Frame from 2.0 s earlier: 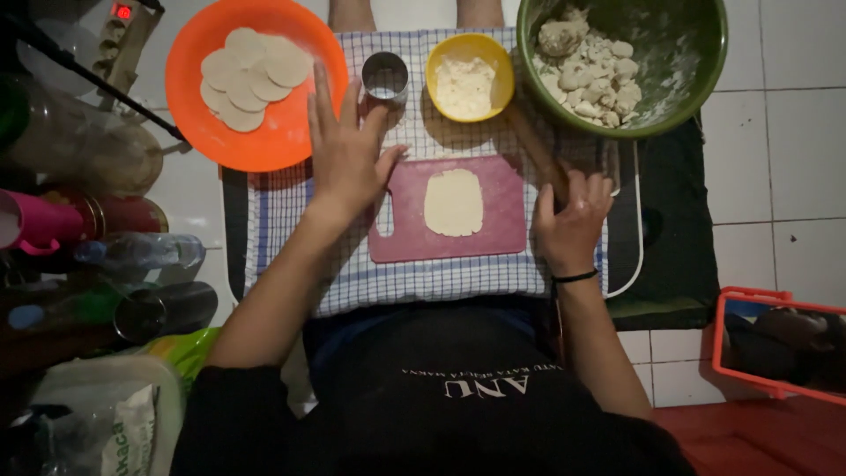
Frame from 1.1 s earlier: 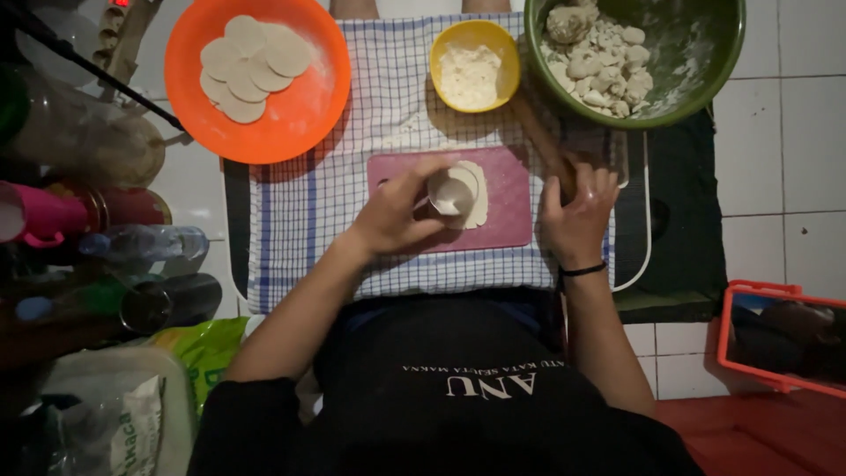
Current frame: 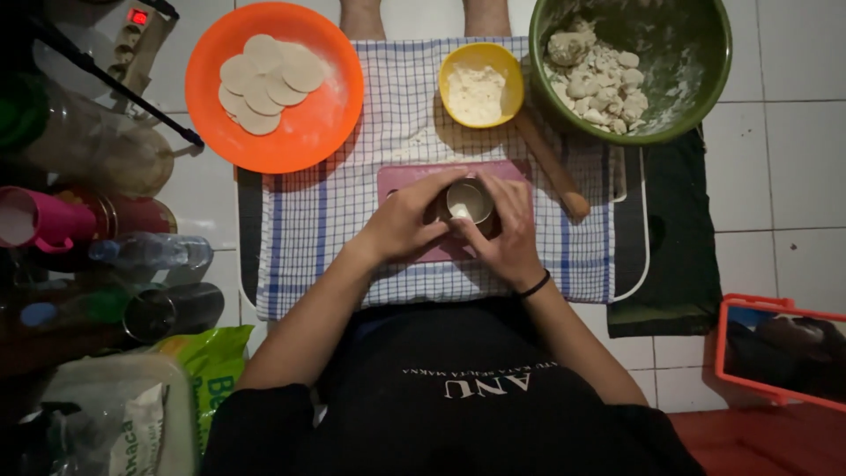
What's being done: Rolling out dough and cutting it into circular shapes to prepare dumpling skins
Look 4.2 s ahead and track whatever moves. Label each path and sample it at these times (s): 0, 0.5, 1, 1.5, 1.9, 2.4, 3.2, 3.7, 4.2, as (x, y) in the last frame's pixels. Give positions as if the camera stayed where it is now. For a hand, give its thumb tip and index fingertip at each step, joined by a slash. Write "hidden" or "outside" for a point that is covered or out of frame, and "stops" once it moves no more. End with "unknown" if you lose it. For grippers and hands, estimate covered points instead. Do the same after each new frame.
left hand: (458, 226)/(466, 173) (455, 206)/(467, 174) (451, 195)/(464, 184) (451, 209)/(464, 180) (448, 225)/(464, 162) (445, 226)/(462, 162) (443, 226)/(458, 159) (444, 230)/(459, 164) (464, 227)/(452, 207)
right hand: (453, 219)/(478, 170) (456, 216)/(475, 175) (453, 222)/(469, 178) (454, 218)/(468, 174) (452, 218)/(462, 174) (446, 215)/(457, 178) (449, 217)/(468, 181) (448, 221)/(475, 179) (502, 185)/(498, 173)

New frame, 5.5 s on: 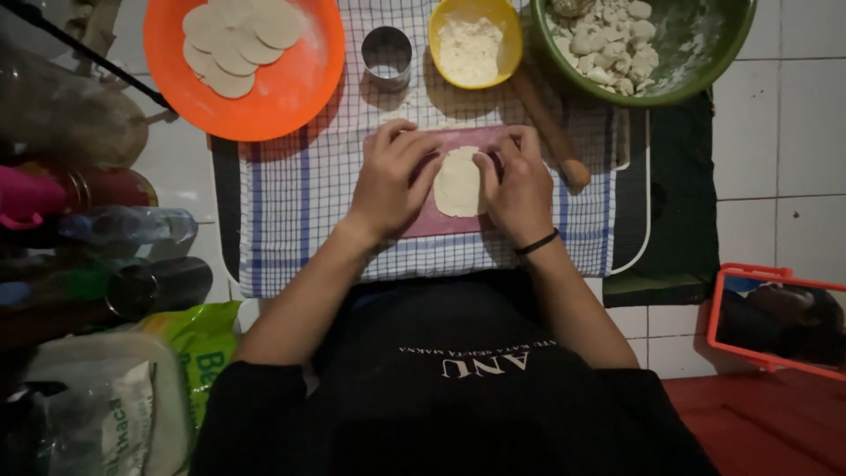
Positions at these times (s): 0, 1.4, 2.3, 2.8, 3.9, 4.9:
piece of white dough: (459, 182) (458, 181) (453, 183) (462, 185) (461, 184) (422, 203)
round dumpling skin: hidden hidden hidden (457, 155) (442, 139) (354, 142)
left hand: (444, 158)/(444, 143) (447, 164)/(444, 155) (445, 162)/(443, 157) (452, 159)/(440, 163) (436, 142)/(436, 119) (346, 165)/(344, 128)
right hand: (474, 155)/(488, 153) (469, 154)/(479, 146) (460, 149)/(464, 147) (480, 143)/(481, 139) (483, 135)/(481, 133) (365, 150)/(363, 141)

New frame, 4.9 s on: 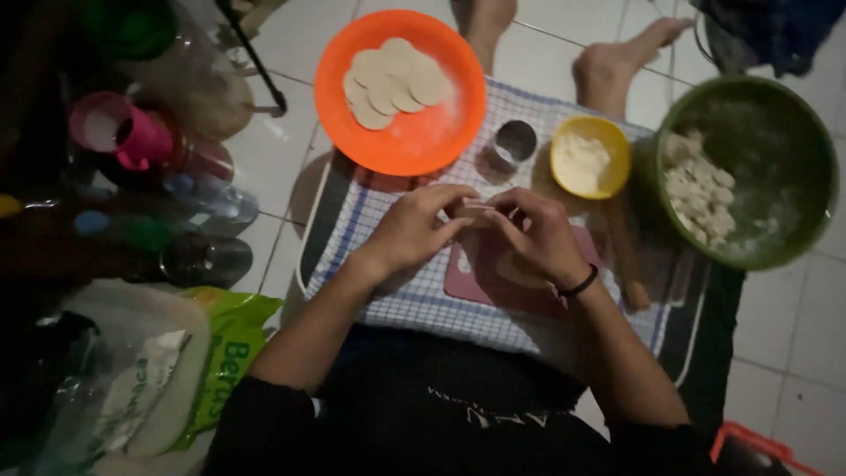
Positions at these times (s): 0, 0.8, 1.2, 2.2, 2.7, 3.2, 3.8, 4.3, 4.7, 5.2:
piece of white dough: (518, 271) (518, 271) (518, 271) (547, 265) (550, 259) (543, 267) (541, 268) (542, 264) (538, 276) (561, 254)
round dumpling skin: (476, 206) (384, 128) (382, 122) (432, 126) stops
left hand: (466, 224)/(479, 193) (377, 127)/(376, 116) (377, 134)/(377, 116) (534, 282)/(538, 262) (539, 271)/(540, 262) (540, 276)/(542, 273) (544, 281)/(549, 264) (543, 270)/(541, 264) (537, 276)/(546, 271) (540, 273)/(559, 263)
right hand: (484, 217)/(486, 209) (405, 130)/(404, 122) (425, 145)/(419, 129) (543, 288)/(559, 261) (551, 276)/(558, 254) (555, 290)/(547, 269) (542, 276)/(539, 254) (552, 280)/(544, 269) (539, 286)/(540, 264) (564, 260)/(562, 244)

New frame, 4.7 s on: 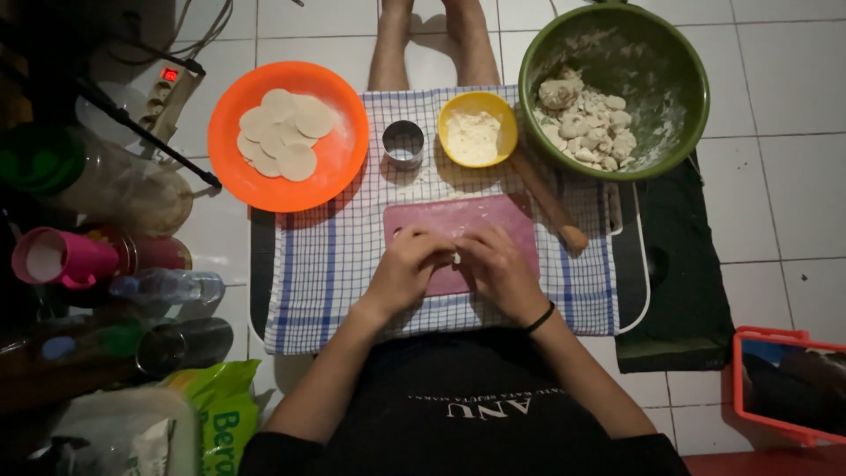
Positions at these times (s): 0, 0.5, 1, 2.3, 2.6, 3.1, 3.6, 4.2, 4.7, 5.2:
piece of white dough: (456, 257) (463, 229) (448, 242) (453, 248) (473, 238) hidden hidden hidden hidden hidden
left hand: (453, 257)/(457, 249) (451, 254)/(460, 238) (441, 242)/(447, 242) (442, 246)/(447, 251) (420, 225)/(435, 230) (416, 215)/(416, 206) (425, 221)/(423, 211) (408, 215)/(410, 201) (412, 213)/(413, 201) (418, 215)/(417, 205)
right hand: (465, 265)/(454, 245) (471, 233)/(464, 220) (453, 245)/(449, 235) (448, 254)/(443, 233) (491, 217)/(477, 212) (507, 209)/(487, 211) (506, 214)/(488, 252) (439, 219)/(428, 214) (421, 226)/(422, 217) (433, 220)/(432, 222)

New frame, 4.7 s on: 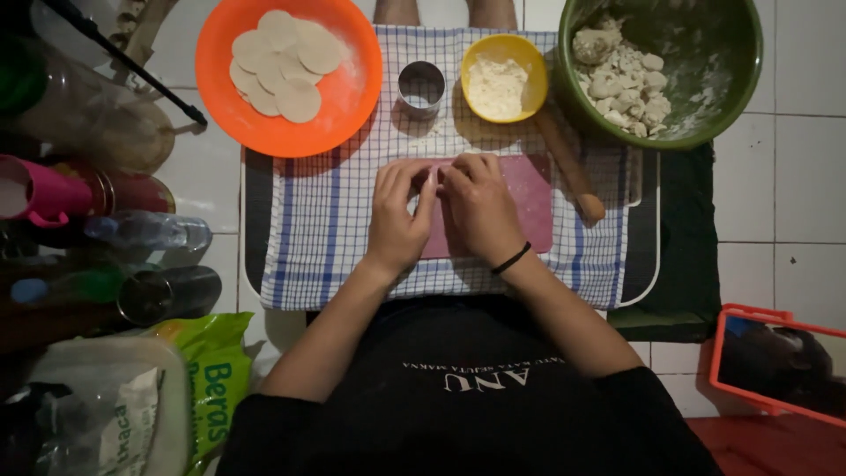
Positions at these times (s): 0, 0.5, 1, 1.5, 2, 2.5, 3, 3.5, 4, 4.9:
piece of white dough: hidden hidden (515, 151) (509, 157) (503, 164) (496, 170) (496, 174) (496, 179) (496, 184) (506, 188)
left hand: (436, 177)/(437, 163) (441, 180)/(441, 169) (440, 185)/(442, 174) stops
right hand: (439, 190)/(442, 181) (452, 185)/(451, 188) (521, 158)/(520, 149) (504, 172)/(506, 170) (500, 170)/(506, 171) (491, 174)/(490, 169) (512, 163)/(485, 155) (496, 174)/(480, 177) (513, 159)/(483, 170) (518, 168)/(495, 154)

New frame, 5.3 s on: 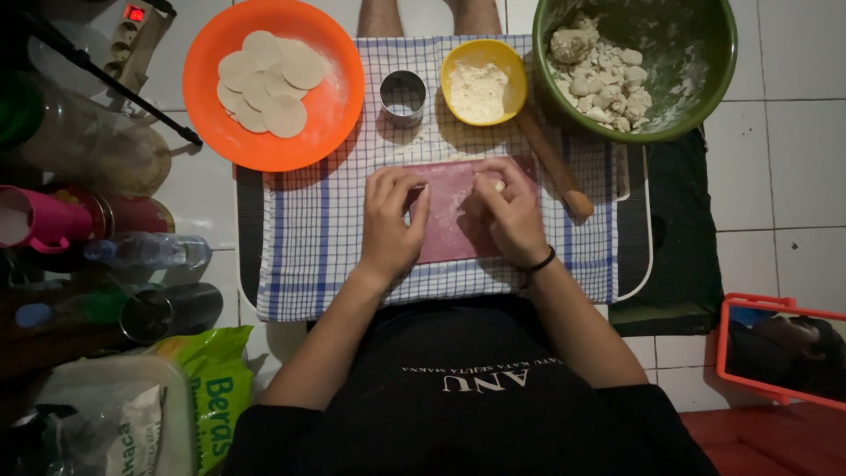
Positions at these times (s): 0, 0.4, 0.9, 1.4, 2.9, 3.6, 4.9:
piece of white dough: (497, 186) (493, 183) (488, 179) (484, 174) (492, 189) hidden (489, 205)
right hand: (486, 179)/(480, 165) (514, 180)/(504, 196) (471, 188)/(481, 150) (481, 181)/(467, 171) (497, 184)/(508, 137) (582, 164)/(518, 166) (474, 217)/(474, 188)

